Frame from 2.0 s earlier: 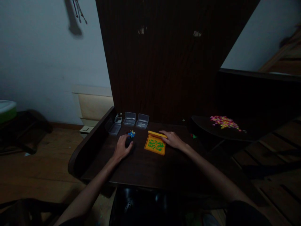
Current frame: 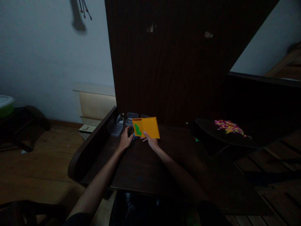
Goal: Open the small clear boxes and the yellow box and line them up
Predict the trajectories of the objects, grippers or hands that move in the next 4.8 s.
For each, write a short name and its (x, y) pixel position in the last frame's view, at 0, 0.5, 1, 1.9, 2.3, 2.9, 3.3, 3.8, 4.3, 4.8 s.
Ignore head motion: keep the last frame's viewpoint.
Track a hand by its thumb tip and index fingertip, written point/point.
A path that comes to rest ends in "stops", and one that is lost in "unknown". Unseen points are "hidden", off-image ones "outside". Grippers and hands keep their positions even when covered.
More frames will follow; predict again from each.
yellow hinged box: (146, 127) (142, 131) (141, 133) (141, 131) (142, 129) (150, 127) (163, 128) (169, 131) (174, 131) (176, 128)
left hand: (133, 134)/(131, 126) (139, 139)/(135, 131) (137, 138)/(134, 131) (137, 138)/(135, 131) (137, 138)/(137, 132) (128, 129)/(126, 125) (124, 126)/(122, 123) (123, 127)/(122, 122) (123, 133)/(128, 127) (134, 142)/(125, 134)
right hand: (143, 132)/(143, 131) (140, 135)/(139, 136) (140, 137)/(139, 136) (140, 135)/(138, 134) (141, 133)/(139, 133) (149, 131)/(147, 132) (161, 132)/(159, 134) (167, 134)/(165, 137) (172, 136)/(171, 138) (177, 131)/(178, 135)

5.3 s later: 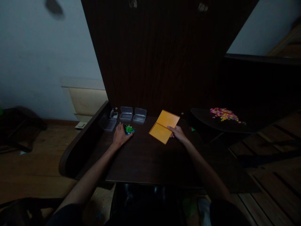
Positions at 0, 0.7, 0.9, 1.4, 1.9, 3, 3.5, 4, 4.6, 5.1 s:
yellow hinged box: (164, 126) (156, 123) (155, 122) (155, 118) stops
left hand: (132, 133)/(123, 124) (135, 130)/(131, 124) (134, 130)/(132, 124) (134, 130)/(133, 125) (134, 130)/(132, 126) (133, 130)/(133, 125) (135, 130)/(132, 124) (125, 123)/(125, 121) (133, 128)/(132, 125) (135, 130)/(132, 123)
right hand: (167, 127)/(168, 129) (160, 123)/(161, 125) (158, 121)/(159, 122) (157, 117)/(158, 117) (157, 116)/(161, 119) (140, 123)/(138, 121) (141, 122)/(139, 120) (157, 137)/(154, 135) (159, 136)/(157, 129) (157, 135)/(158, 128)

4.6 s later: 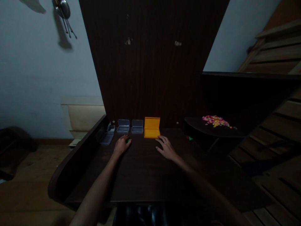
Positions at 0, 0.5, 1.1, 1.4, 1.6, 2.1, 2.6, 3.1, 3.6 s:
left hand: (130, 140)/(130, 137) (133, 142)/(129, 135) (132, 142)/(129, 134) (133, 142)/(129, 134) (132, 142)/(126, 132) (133, 141)/(128, 134) (130, 139)/(130, 137) (133, 141)/(129, 136) (130, 140)/(127, 134)

